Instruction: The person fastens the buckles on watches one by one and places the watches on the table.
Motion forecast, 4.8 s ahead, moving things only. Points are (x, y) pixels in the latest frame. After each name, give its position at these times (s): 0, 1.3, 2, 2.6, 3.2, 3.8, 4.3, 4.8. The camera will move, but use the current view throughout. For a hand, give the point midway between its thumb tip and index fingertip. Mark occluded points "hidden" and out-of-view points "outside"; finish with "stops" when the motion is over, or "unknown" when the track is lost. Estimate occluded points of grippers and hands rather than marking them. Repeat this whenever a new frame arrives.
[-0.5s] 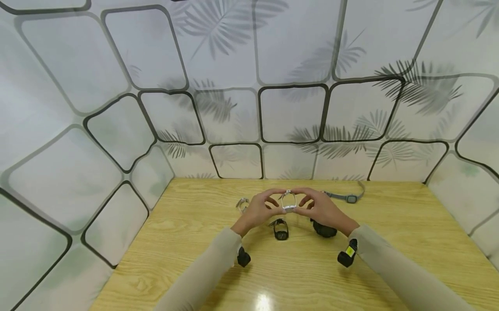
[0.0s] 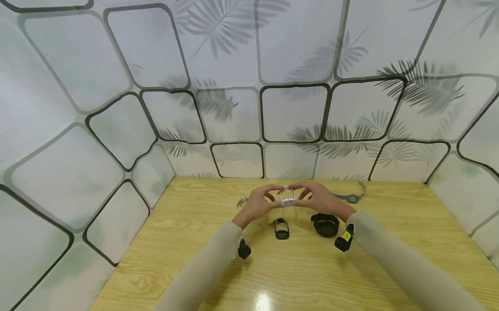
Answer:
left hand: (285, 196) (281, 195) (280, 197) (280, 197) (280, 197) (280, 194) (283, 183) (293, 177)
right hand: (289, 195) (284, 193) (284, 195) (284, 196) (283, 196) (288, 190) (300, 184) (326, 182)

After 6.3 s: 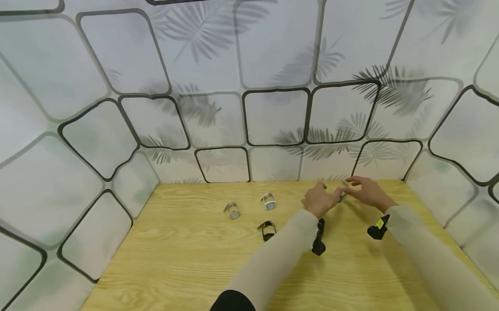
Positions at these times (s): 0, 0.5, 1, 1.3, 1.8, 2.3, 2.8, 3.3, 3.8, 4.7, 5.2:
blue-gray strap watch: (342, 196) (339, 196) (338, 197) (337, 197) (335, 202) (334, 202) (335, 202) (335, 200) (332, 195) stops
left hand: (333, 188) (333, 192) (334, 195) (332, 196) (330, 198) (328, 197) (329, 200) (328, 198) (327, 194) stops
right hand: (343, 184) (342, 189) (343, 192) (343, 193) (340, 198) (338, 199) (339, 199) (339, 195) (338, 190) stops

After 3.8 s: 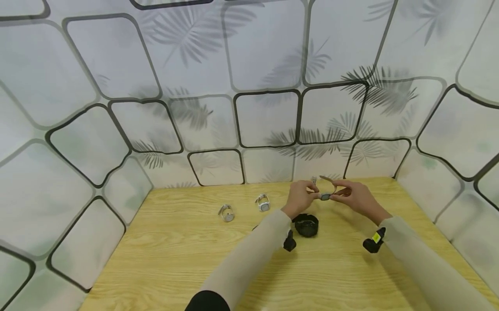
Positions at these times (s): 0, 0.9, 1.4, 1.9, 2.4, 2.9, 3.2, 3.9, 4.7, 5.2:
blue-gray strap watch: (324, 194) (323, 195) (322, 196) (321, 196) (318, 197) (314, 197) (312, 199) (309, 204) (306, 207) (305, 208)
left hand: (320, 194) (317, 193) (317, 193) (315, 192) (313, 191) (308, 193) (306, 195) (303, 194) (295, 189) (294, 190)
right hand: (331, 190) (329, 189) (328, 190) (327, 186) (324, 185) (322, 181) (321, 182) (316, 188) (314, 193) (312, 194)

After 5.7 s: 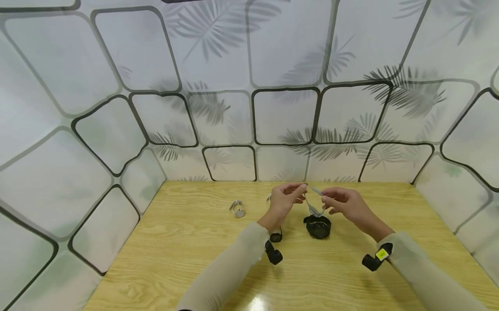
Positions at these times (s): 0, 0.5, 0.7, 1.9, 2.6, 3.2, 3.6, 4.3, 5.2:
blue-gray strap watch: (315, 206) (314, 205) (313, 205) (312, 209) (311, 210) (307, 209) (307, 208) (306, 211) (295, 199)
left hand: (306, 185) (307, 189) (307, 191) (307, 195) (308, 197) (304, 195) (302, 194) (305, 197) (305, 198)
right hand: (321, 196) (318, 194) (316, 194) (312, 199) (311, 200) (310, 203) (308, 202) (306, 201) (299, 192)

